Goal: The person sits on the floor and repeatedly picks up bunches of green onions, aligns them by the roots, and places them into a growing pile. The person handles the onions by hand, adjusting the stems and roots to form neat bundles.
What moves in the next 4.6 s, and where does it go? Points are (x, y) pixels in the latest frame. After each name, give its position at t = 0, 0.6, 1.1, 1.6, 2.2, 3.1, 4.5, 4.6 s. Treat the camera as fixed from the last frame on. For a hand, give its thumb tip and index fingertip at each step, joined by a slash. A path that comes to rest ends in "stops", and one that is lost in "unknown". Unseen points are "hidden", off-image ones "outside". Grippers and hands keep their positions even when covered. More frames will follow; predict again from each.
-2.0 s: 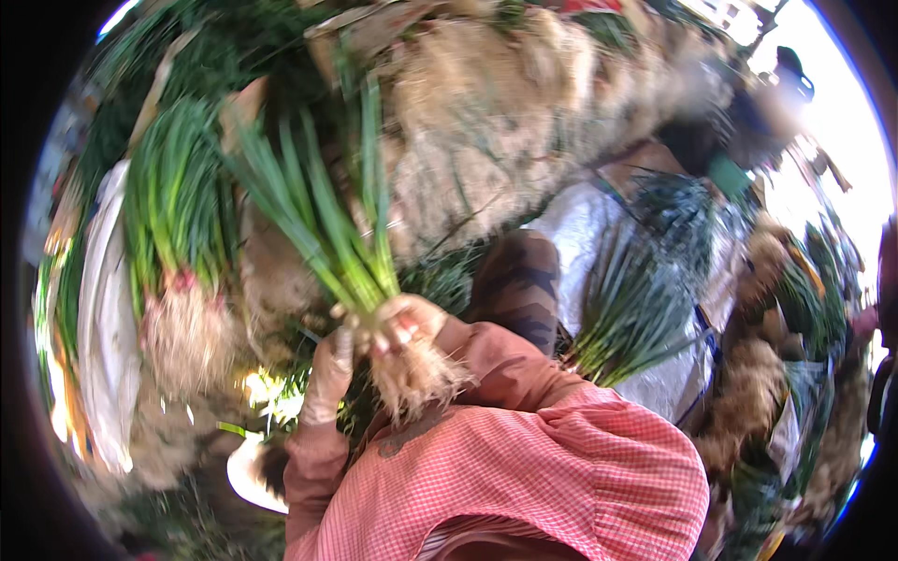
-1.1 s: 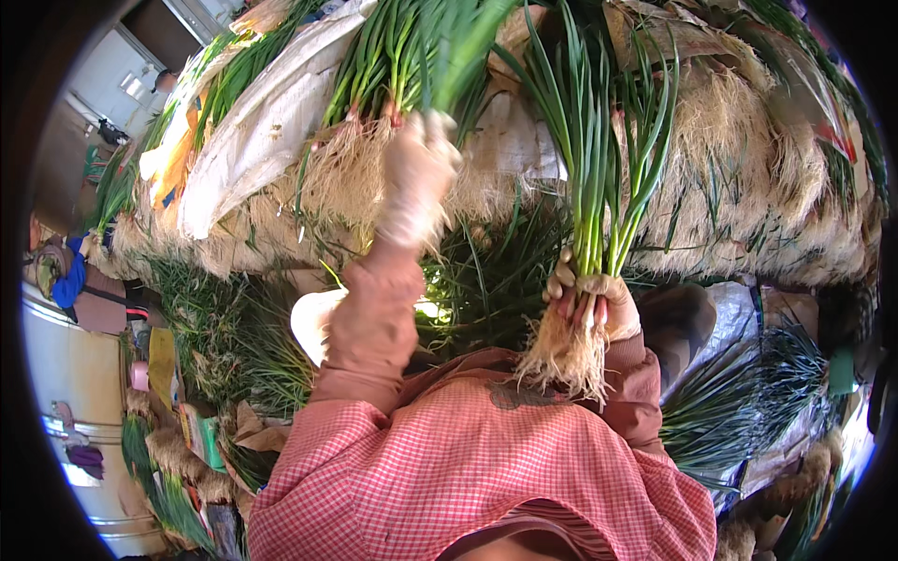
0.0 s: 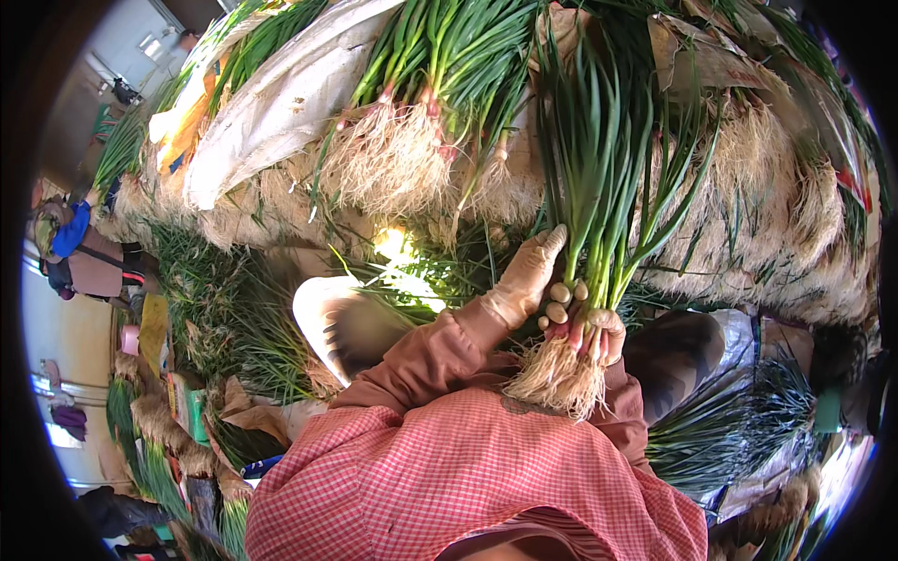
thick bunch of green onions: (598, 231) (602, 220) (603, 229) (601, 249) (606, 237) (598, 225) stops
left hand: (557, 217)/(577, 245) (439, 82)/(422, 81) (565, 256)/(566, 260) (556, 265)/(551, 279) (528, 300)/(524, 307) (569, 250)/(573, 256) (550, 248)/(551, 256) (550, 247)/(554, 254)
right hand: (600, 317)/(583, 292) (605, 303)/(557, 254) (589, 301)/(561, 278) (595, 320)/(572, 291) (624, 305)/(567, 258) (592, 309)/(567, 285) (574, 308)/(551, 280) (573, 308)/(551, 281)

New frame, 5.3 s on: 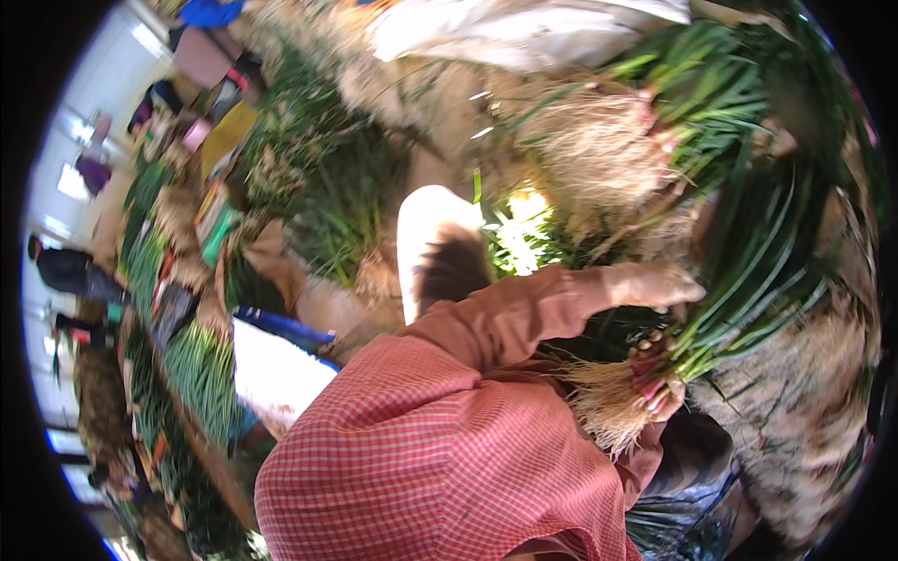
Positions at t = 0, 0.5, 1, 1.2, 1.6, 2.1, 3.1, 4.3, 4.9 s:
thick bunch of green onions: (730, 309) (729, 307) (711, 316) (716, 321) (733, 329) (705, 323) (722, 321) (724, 328) (718, 322)
left hand: (689, 306)/(676, 308) (676, 302)/(669, 307) (375, 182)/(369, 172) (504, 141)/(505, 122) (683, 62)/(676, 65) (662, 307)/(659, 301) (688, 180)/(675, 163) (680, 134)/(668, 112) (681, 329)/(665, 323)
right hand: (674, 383)/(672, 338) (685, 370)/(672, 347) (645, 385)/(635, 335) (656, 389)/(644, 348) (681, 392)/(670, 344) (667, 364)/(656, 343) (681, 373)/(667, 323) (680, 384)/(671, 325) (667, 373)/(648, 340)

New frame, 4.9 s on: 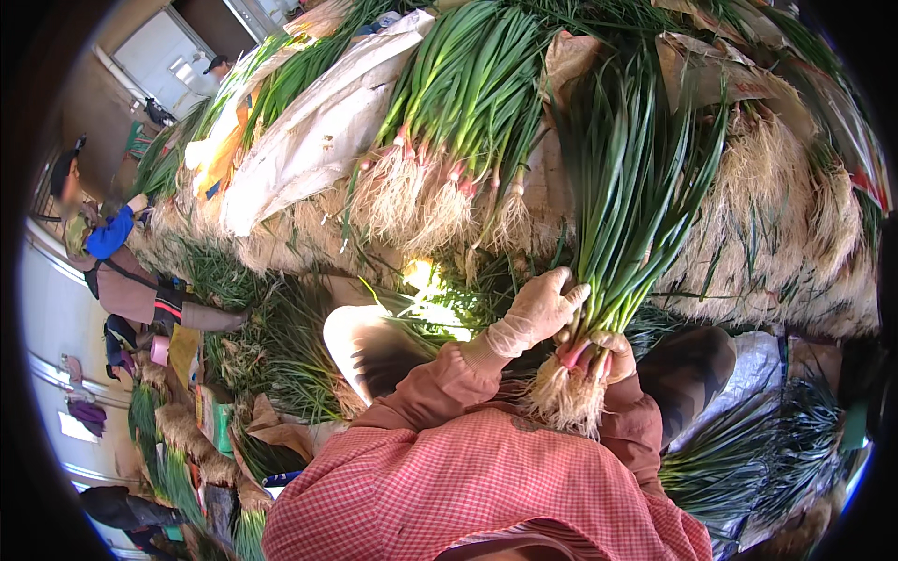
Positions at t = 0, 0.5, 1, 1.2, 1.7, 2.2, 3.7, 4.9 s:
thick bunch of green onions: (620, 252) (630, 252) (640, 252) (627, 257) (621, 265) (649, 284) (623, 235) (622, 255)
left hand: (587, 287)/(572, 292) (562, 307)/(558, 308) (410, 77)/(401, 82) (506, 177)/(494, 184) (577, 297)/(581, 302) (551, 305)/(547, 297) (471, 184)/(463, 173) (593, 261)/(569, 245)
right hand: (602, 332)/(570, 316) (626, 348)/(593, 332) (633, 349)/(601, 308) (608, 338)/(588, 305) (609, 348)/(572, 320) (655, 357)/(624, 324) (611, 315)/(579, 289) (622, 332)/(584, 307)

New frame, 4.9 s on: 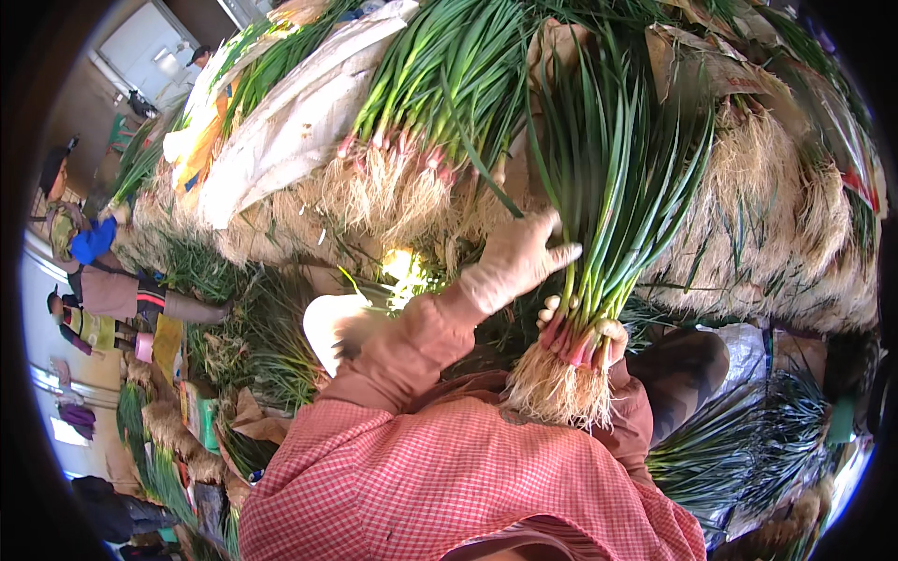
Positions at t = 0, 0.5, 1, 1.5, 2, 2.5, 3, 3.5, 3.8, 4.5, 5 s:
thick bunch of green onions: (606, 245) (607, 241) (600, 243) (598, 255) (577, 268) (775, 392) (698, 458) (714, 422) (711, 454) stops
small bunch of green onions: hidden hidden hidden hidden hidden hidden hidden (416, 88) (438, 71) (551, 229) (559, 244)
left hand: (577, 252)/(552, 235) (530, 247)/(521, 252) (401, 110)/(386, 111) (546, 293)/(528, 282) (543, 266)/(555, 276) (578, 278)/(564, 292) (447, 326)/(436, 312) (435, 125)/(420, 129) (437, 88)/(423, 97) (537, 249)/(553, 274) (556, 262)/(564, 280)
right hand: (606, 324)/(567, 298) (599, 323)/(573, 293) (597, 315)/(558, 285) (586, 314)/(549, 324) (583, 327)/(564, 308) (764, 415)/(757, 393) (669, 420)/(663, 422) (694, 435)/(687, 447) (767, 397)/(771, 390) (541, 298)/(539, 329) (558, 296)/(558, 336)

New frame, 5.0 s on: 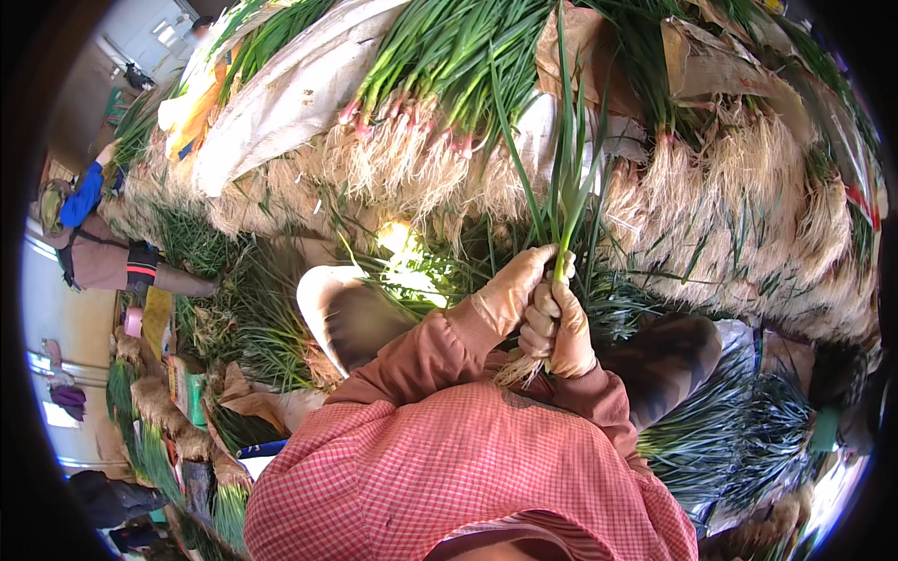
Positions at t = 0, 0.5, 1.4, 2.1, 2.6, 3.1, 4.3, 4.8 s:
small bunch of green onions: (564, 224) (595, 219) (569, 231) (792, 303) (607, 205) (573, 230) (568, 202) (588, 226)
left hand: (558, 242)/(566, 261) (551, 264)/(533, 276) (552, 268)/(544, 269) (496, 153)/(482, 154) (508, 157)/(502, 174) (547, 256)/(562, 266) (541, 238)/(531, 250) (504, 246)/(482, 254)
right hand: (561, 276)/(558, 316) (583, 294)/(553, 311) (559, 283)/(543, 294) (727, 413)/(715, 414) (572, 252)/(568, 267) (551, 295)/(546, 292) (542, 265)/(538, 268) (568, 282)/(559, 281)

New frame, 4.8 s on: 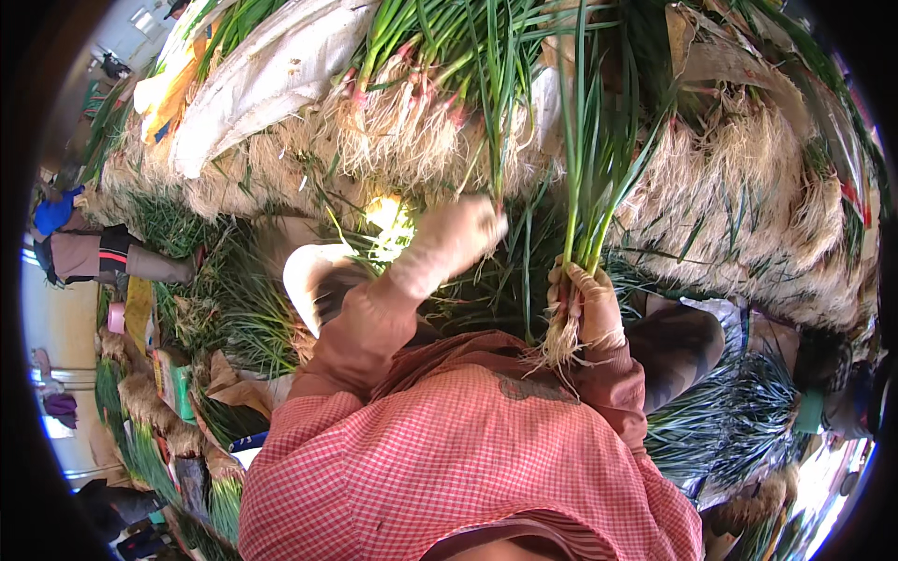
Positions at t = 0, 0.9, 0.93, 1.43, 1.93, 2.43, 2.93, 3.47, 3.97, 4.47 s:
small bunch of green onions: (592, 203) (598, 219) (599, 221) (583, 212) (570, 204) (591, 202) (596, 189) (613, 185) (593, 197) (616, 209)
left hand: (504, 222)/(481, 230) (537, 243)/(546, 249) (533, 242)/(541, 247) (517, 216)/(518, 220) (249, 256)/(242, 256) (573, 221)/(564, 193) (566, 249)/(560, 237) (463, 66)/(449, 61) (574, 236)/(573, 237) (570, 220)/(565, 232)
right hand: (571, 260)/(561, 258) (553, 264)/(556, 261) (551, 265)/(554, 262) (538, 261)/(535, 260) (542, 258)/(535, 255) (548, 273)/(563, 246) (560, 270)/(562, 258) (599, 256)/(583, 243) (567, 268)/(562, 265) (601, 300)/(583, 290)

